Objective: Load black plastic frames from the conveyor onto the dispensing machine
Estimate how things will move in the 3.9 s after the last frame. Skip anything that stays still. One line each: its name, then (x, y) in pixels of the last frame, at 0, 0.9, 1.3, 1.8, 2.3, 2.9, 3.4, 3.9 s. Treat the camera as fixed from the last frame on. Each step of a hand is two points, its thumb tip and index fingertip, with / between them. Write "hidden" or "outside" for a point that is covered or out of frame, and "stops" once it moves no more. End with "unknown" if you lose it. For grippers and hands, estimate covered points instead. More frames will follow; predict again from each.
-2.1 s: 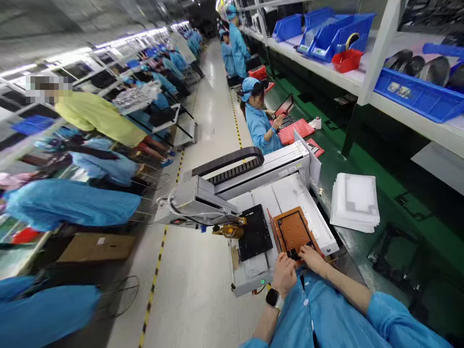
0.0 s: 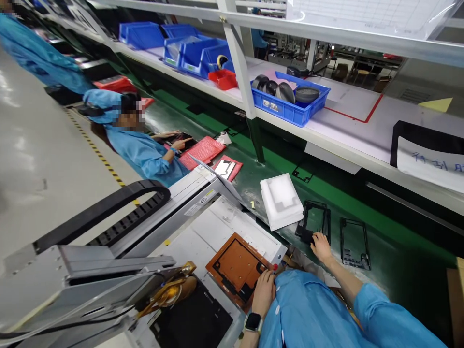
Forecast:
stack of black plastic frames: (314, 223) (314, 239) (317, 245) (313, 230) (312, 232) (327, 232) (358, 242) (352, 246)
left hand: (271, 283)/(276, 276) (292, 248)/(294, 252) (301, 248)/(300, 252) (295, 268)/(298, 269) (287, 272)/(288, 273) (294, 271)/(295, 273) (293, 272)/(293, 274) (289, 273)/(290, 274)
right hand: (313, 242)/(313, 239) (318, 259)/(313, 254) (321, 263)/(318, 256) (300, 243)/(302, 242) (300, 250)/(300, 245) (315, 252)/(316, 248) (360, 267)/(354, 261) (340, 265)/(342, 259)

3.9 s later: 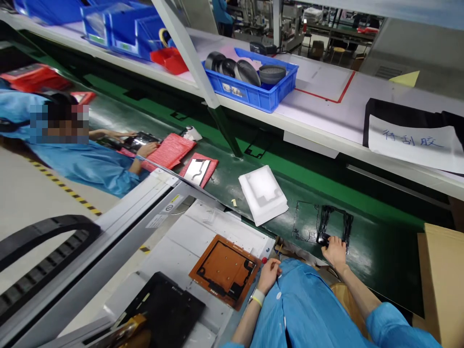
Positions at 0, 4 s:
stack of black plastic frames: (334, 229) (294, 225)
left hand: (278, 264)/(279, 264) (203, 303)/(204, 301)
right hand: (326, 246)/(328, 240) (259, 260)/(259, 264)

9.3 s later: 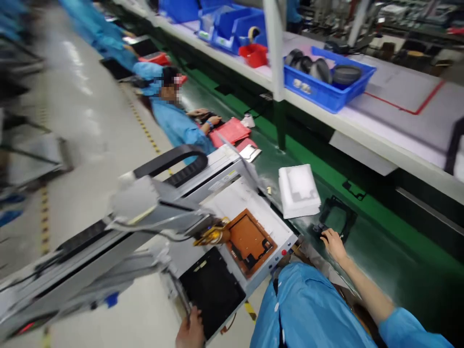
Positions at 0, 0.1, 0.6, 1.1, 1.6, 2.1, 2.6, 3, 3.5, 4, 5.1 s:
black plastic frame: (332, 218) (308, 216) (186, 303) (181, 309) (188, 302) (196, 297) (212, 290) stops
bunch of white foam sleeves: (299, 189) (299, 189) (299, 189) (299, 189) (299, 189) (299, 189) (300, 190) (300, 188) (283, 228) (292, 252) (305, 256)
right hand: (322, 237)/(321, 236) (308, 242)/(307, 239) (237, 300)/(238, 300) (233, 301)/(225, 300) (242, 308)/(229, 307) (264, 255)/(257, 247) (314, 195)/(318, 192) (310, 189)/(311, 189) (308, 241)/(306, 229) (299, 251)/(301, 255) (307, 252)/(313, 261)

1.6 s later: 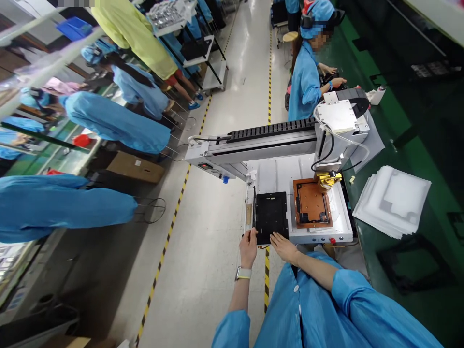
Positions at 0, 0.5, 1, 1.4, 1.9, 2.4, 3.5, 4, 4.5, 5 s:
black plastic frame: (271, 217) (277, 220) (287, 224) stops
bunch of white foam sleeves: (395, 199) (395, 199) (390, 205) (398, 203) (384, 232) (386, 261) (403, 281) (431, 305) outside outside
left hand: (254, 229)/(257, 234) (283, 229)/(276, 233) (286, 234)/(280, 240) (304, 238)/(296, 243) (351, 210)/(358, 212) (352, 227)/(357, 233) (353, 232)/(358, 238) (367, 246)/(368, 251) unknown
right hand: (277, 249)/(270, 240) (319, 232)/(316, 221) (404, 222)/(411, 222) (410, 213)/(409, 214) (411, 267)/(406, 251) (405, 268)/(397, 271) (400, 274)/(397, 286) (424, 298)/(425, 301) outside (425, 308)/(408, 290)

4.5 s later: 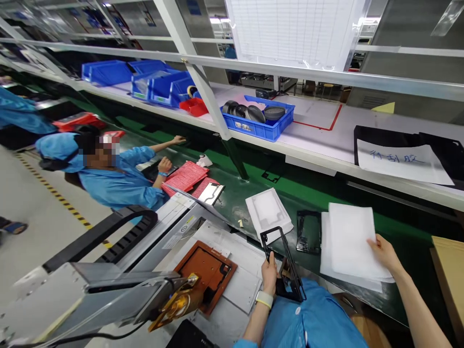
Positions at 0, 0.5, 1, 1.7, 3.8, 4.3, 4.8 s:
black plastic frame: (205, 276) (205, 276) (205, 276) (205, 276) (213, 268) (183, 309) (223, 251)
bunch of white foam sleeves: (354, 244) (348, 256) stops
bunch of black plastic frames: hidden (282, 262) (297, 255) (311, 228) hidden hidden hidden
right hand: (367, 240)/(369, 242) (320, 251)/(314, 248) (311, 252)/(310, 257) (319, 237)/(325, 236) (260, 280)/(248, 283) (256, 308)/(236, 316) (259, 275)/(248, 274)

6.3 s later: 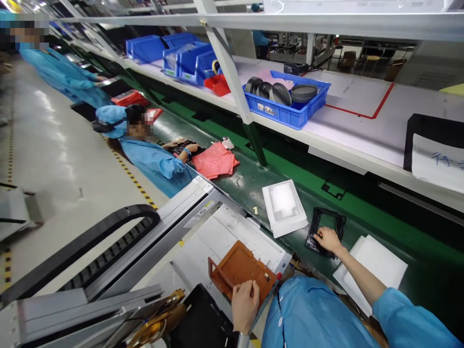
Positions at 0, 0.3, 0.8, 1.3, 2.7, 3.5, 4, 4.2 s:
orange hinged fixture lid: (221, 280) (221, 280) (221, 280) (221, 280) (230, 282) (235, 280) (216, 300) (216, 300)
black plastic frame: hidden (323, 231) (318, 233) (232, 282) (225, 290) stops
bunch of white foam sleeves: (284, 207) (284, 207) (284, 207) (284, 207) (284, 207) (281, 203) (249, 251) (239, 277)
left hand: (255, 282)/(255, 291) (256, 280)/(257, 290) (253, 283)/(255, 294) (252, 284)/(253, 293) (270, 281)/(270, 281) (270, 276)/(272, 277) unknown
right hand: (316, 233)/(320, 234) (323, 251)/(323, 249) (319, 243)/(318, 238) (276, 279)/(271, 284) (283, 246)/(280, 244) (293, 205)/(299, 204) (281, 260)/(282, 246) (267, 298)/(266, 274)

